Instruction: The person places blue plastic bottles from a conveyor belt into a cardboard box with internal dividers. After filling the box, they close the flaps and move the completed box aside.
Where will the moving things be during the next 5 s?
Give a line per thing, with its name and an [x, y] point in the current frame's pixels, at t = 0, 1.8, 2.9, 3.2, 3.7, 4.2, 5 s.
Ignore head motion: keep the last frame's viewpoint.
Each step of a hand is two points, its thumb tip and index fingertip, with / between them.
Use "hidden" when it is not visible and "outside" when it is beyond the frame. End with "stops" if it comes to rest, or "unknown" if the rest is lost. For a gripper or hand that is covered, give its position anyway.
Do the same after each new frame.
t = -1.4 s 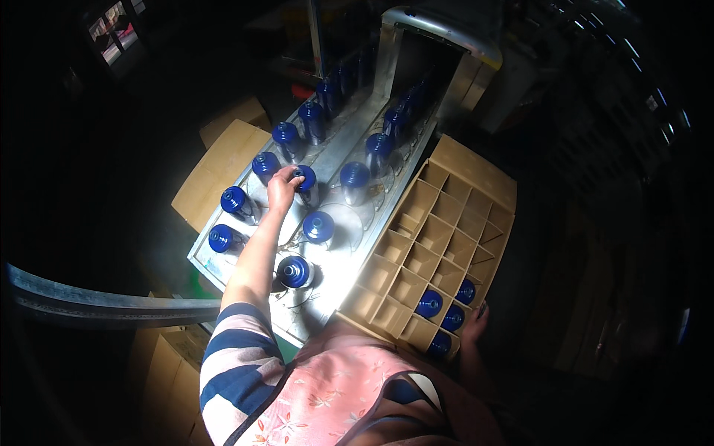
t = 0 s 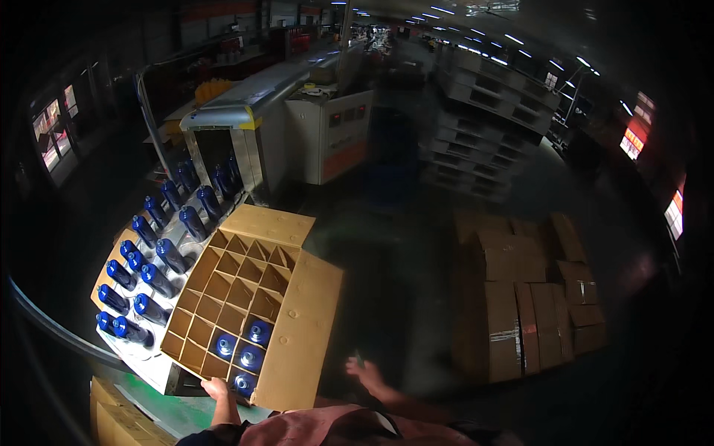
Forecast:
cardboard box with dividers: [245, 307] [232, 300] [237, 304] [244, 298] [234, 302] [221, 309] [221, 317]
blue bottle: [225, 346] [225, 346] [225, 346] [225, 346] [225, 346] [210, 352] [113, 267]
small dark green cutter: [359, 360] [260, 309] [203, 180] [210, 167] [190, 236] [207, 349] [125, 218]
left hand: [212, 377]/[208, 377] [216, 376]/[206, 374] [210, 381]/[202, 380] [216, 379]/[208, 378] [180, 358]/[179, 360] [180, 360]/[179, 360] [181, 367]/[181, 367]
right hand: [349, 362]/[347, 358] [260, 317]/[256, 311] [198, 187]/[202, 179] [207, 176]/[210, 173] [188, 244]/[188, 249] [212, 349]/[205, 348] [125, 236]/[123, 232]

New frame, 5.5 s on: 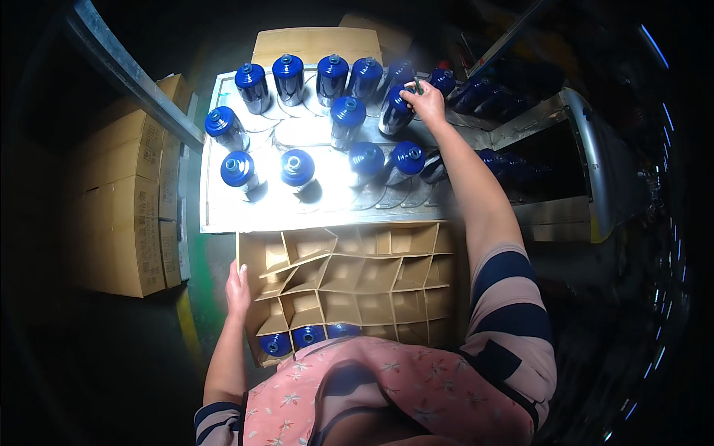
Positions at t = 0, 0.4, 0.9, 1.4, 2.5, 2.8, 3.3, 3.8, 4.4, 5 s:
cardboard box with dividers: [348, 290] [360, 290] [363, 286] [350, 278] [343, 271] [317, 246] stops
blue bottle: [398, 108] [409, 114] [355, 99] stops
small dark green cutter: [418, 87] [435, 95] [493, 160] [462, 261] [459, 270] [427, 259] [432, 260] [422, 253] [425, 254] [429, 256]
left hand: [241, 267]/[239, 257] [259, 274]/[253, 267] [263, 265]/[258, 260] [242, 252]/[236, 246] [221, 109]/[212, 97] [233, 109]/[231, 99] [256, 121]/[253, 110] [265, 136]/[262, 123] [303, 135]/[300, 124] [290, 90]/[290, 74]
right hand: [401, 92]/[407, 89] [419, 101]/[423, 97] [479, 152]/[474, 144] [464, 256]/[461, 251] [456, 264]/[454, 257] [426, 253]/[427, 247] [431, 257]/[433, 249] [423, 251]/[424, 246] unknown

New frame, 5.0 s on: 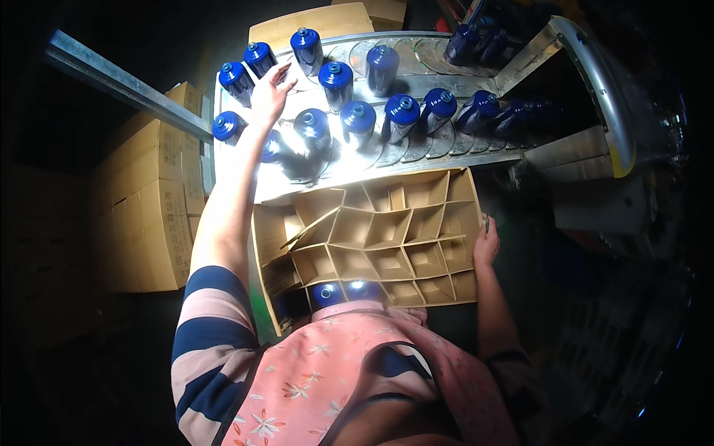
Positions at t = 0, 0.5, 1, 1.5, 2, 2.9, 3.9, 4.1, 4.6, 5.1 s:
cardboard box with dividers: [368, 245] [361, 247] [366, 247] [357, 235] [369, 243] [372, 250] [368, 255] [370, 253] [359, 254] [363, 249]
blue bottle: [336, 85] [324, 93] [311, 64] [289, 56] [289, 56] [289, 56] hidden hidden hidden hidden
small dark green cutter: [486, 224] [471, 234] [471, 236] [471, 226] [471, 232] [472, 234] [469, 233] [474, 228] stops
left hand: [295, 80]/[290, 63] [328, 94]/[331, 77] [315, 50]/[306, 45] [343, 100]/[346, 83] [368, 122]/[367, 108] [384, 131]/[378, 112] [329, 140]/[323, 125] [336, 147]/[334, 128] [320, 321]/[331, 315] [319, 315]/[326, 301]
right hand: [483, 224]/[483, 214] [469, 234]/[470, 223] [471, 236]/[471, 226] [468, 231]/[470, 216] [469, 236]/[472, 223] [472, 236]/[474, 225] [468, 234]/[471, 225] [472, 231]/[475, 221] stops

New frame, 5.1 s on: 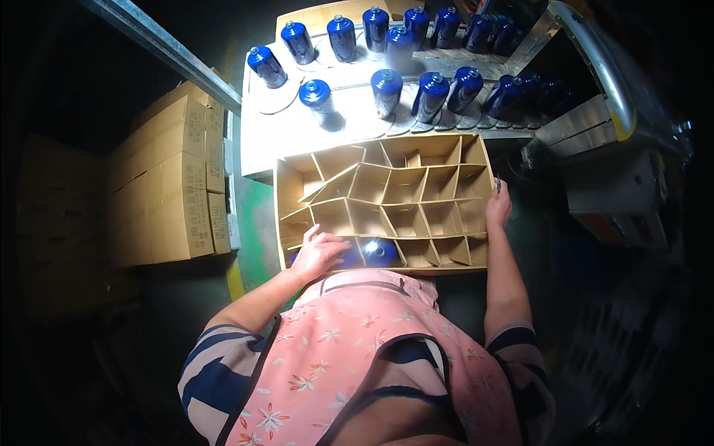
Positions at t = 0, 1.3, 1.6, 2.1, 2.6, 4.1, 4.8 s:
cardboard box with dividers: [385, 204] [386, 200] [394, 197] [403, 196] [398, 197] [383, 204] [380, 209]
blue bottle: [345, 254] [347, 95] [364, 87] [364, 87] hidden hidden hidden
blue bottle: [379, 252] [379, 252] [379, 252] [379, 252] [379, 252] [326, 71] [344, 59]
small dark green cutter: [498, 186] [492, 187] [492, 187] [489, 184] [485, 185] [492, 189] [475, 198]
left hand: [339, 263]/[348, 247] [341, 84]/[340, 74] [373, 70]/[369, 52] [425, 70]/[426, 60] [435, 85]/[434, 74] [290, 56]/[293, 38] [345, 48]/[341, 41]
right hand: [496, 187]/[498, 179] [489, 189]/[493, 178] [490, 188]/[493, 178] [489, 188]/[490, 178] [485, 188]/[486, 179] [491, 189]/[494, 179] [474, 201]/[476, 186]

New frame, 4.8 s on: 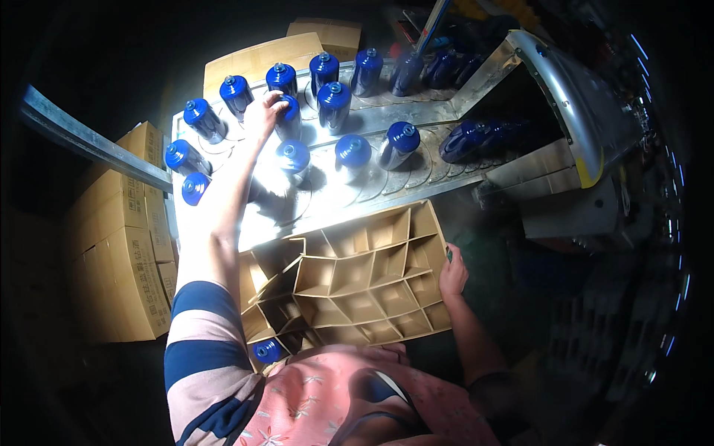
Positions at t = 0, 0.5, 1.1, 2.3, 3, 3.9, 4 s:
cardboard box with dividers: [348, 284] [346, 289] [335, 289] [355, 270] [369, 257] [349, 306] [350, 306]
blue bottle: [267, 351] [267, 351] [262, 349] [381, 70] [385, 80] hidden hidden
small dark green cutter: [450, 255] [461, 251] [455, 252] [440, 243] [436, 237] hidden hidden
left hand: [287, 103]/[281, 94] [228, 202]/[233, 193] [260, 360]/[258, 346] [386, 53]/[383, 44] [380, 69]/[379, 52] [189, 328]/[189, 309] [193, 332]/[193, 314]
right hand: [449, 258]/[449, 243] [458, 255]/[459, 239] [453, 253]/[454, 242] [441, 252]/[444, 234] [436, 245]/[440, 231] [461, 298]/[454, 303] [458, 301]/[451, 306]

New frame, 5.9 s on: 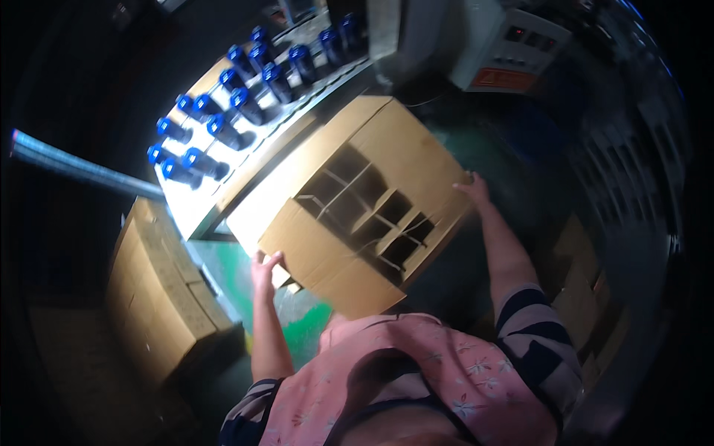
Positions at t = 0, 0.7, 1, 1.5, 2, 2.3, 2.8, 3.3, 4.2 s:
cardboard box with dividers: [363, 206] [374, 197] [375, 196] [368, 196] [383, 190] [367, 209] [390, 314] [452, 375] [511, 422]
small dark green cutter: hidden hidden hidden hidden hidden [399, 287] [410, 372] [458, 417] outside
left hand: [278, 254]/[271, 248] [263, 227]/[262, 225] [292, 213]/[266, 188] [280, 202]/[259, 184] [283, 191]/[270, 186] [288, 225]/[289, 216] [304, 314]/[310, 299] [362, 361]/[367, 347] [492, 413]/[488, 405]
right hand: [453, 187]/[466, 174] [445, 172]/[459, 161] [459, 189]/[460, 184] [402, 270]/[398, 277] [385, 266]/[378, 265] [388, 285]/[390, 273] [394, 373]/[406, 360] [444, 421]/[460, 409] outside/[495, 441]

